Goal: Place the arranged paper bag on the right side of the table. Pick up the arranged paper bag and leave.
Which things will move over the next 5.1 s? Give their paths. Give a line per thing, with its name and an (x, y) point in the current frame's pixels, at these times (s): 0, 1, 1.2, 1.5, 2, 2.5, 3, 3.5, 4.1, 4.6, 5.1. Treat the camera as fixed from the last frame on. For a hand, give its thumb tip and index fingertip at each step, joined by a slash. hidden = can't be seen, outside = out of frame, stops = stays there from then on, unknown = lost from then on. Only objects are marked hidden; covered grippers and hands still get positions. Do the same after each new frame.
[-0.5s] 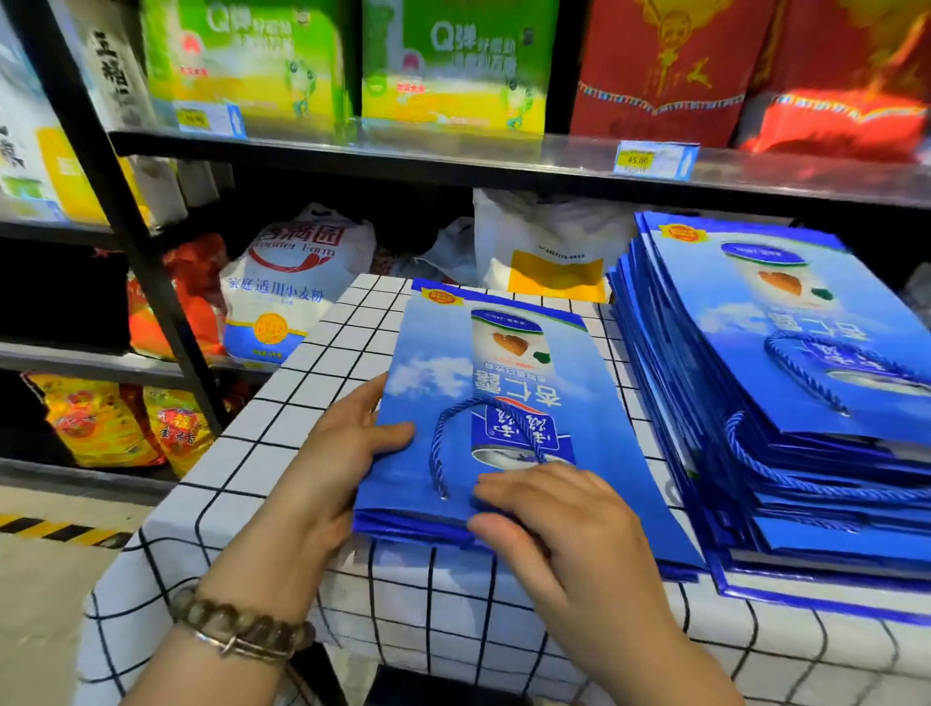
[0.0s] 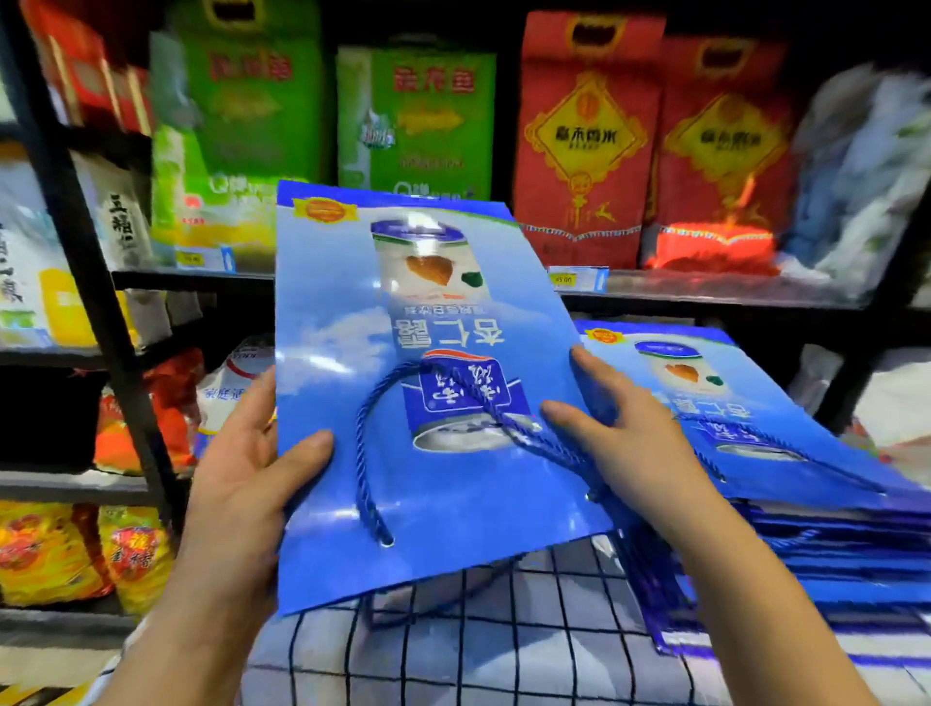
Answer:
blue paper bag with rope handles: (429, 386) (748, 415) (738, 417) (723, 435) (704, 441) (726, 401) (715, 430) (715, 452) (687, 439) (428, 403) outside
stack of blue paper bags: (756, 488) (756, 488) (756, 488) (756, 488) (756, 488) (756, 488) (716, 468) (717, 490) (686, 478) (431, 434) outside
left hand: (345, 442)/(336, 353) (661, 386)/(645, 350) (725, 406)/(688, 368) (719, 455)/(696, 389) (700, 503)/(661, 487) (642, 383)/(641, 379) (625, 381)/(627, 425) (633, 428)/(644, 442) (634, 403)/(609, 432) (337, 392)/(341, 418) outside
right hand: (540, 400)/(567, 333) (816, 401)/(822, 375) (772, 409)/(763, 375) (722, 455)/(717, 393) (739, 432)/(703, 426) (766, 388)/(760, 388) (769, 414)/(750, 456) (770, 434)/(765, 465) (743, 426)/(739, 439) (503, 375)/(499, 386) outside

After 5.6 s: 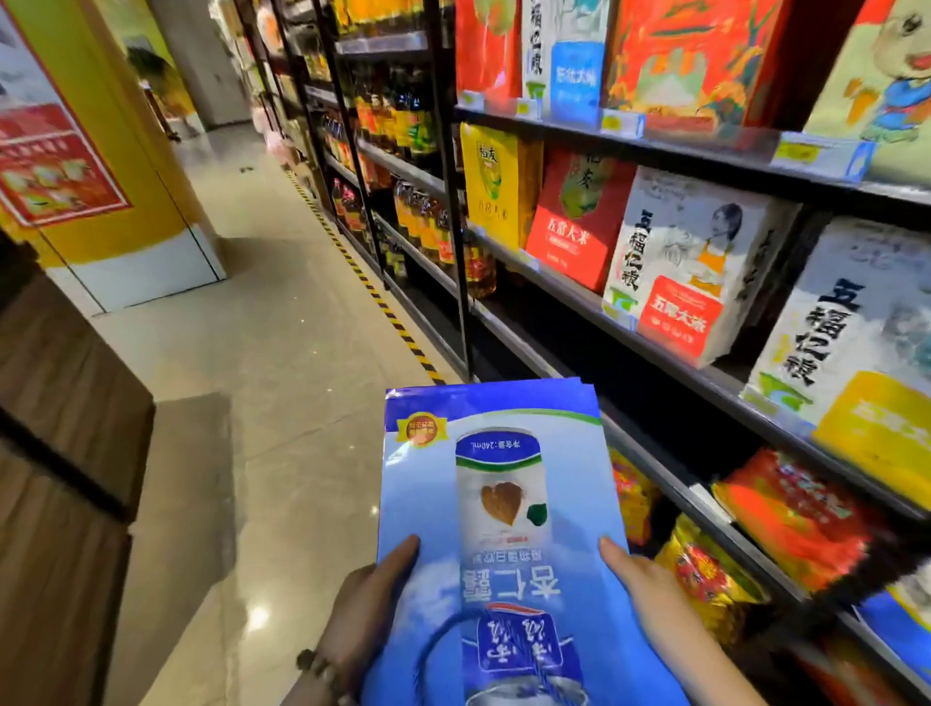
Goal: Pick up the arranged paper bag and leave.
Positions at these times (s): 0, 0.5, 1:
blue paper bag with rope handles: (509, 575) (400, 375) (390, 312)
stack of blue paper bags: (509, 585) (409, 394) (398, 332)
left hand: (420, 544)/(440, 569) (346, 345)/(353, 370) (364, 292)/(357, 301)
right hand: (601, 535)/(584, 562) (451, 356)/(437, 373) (430, 302)/(424, 312)

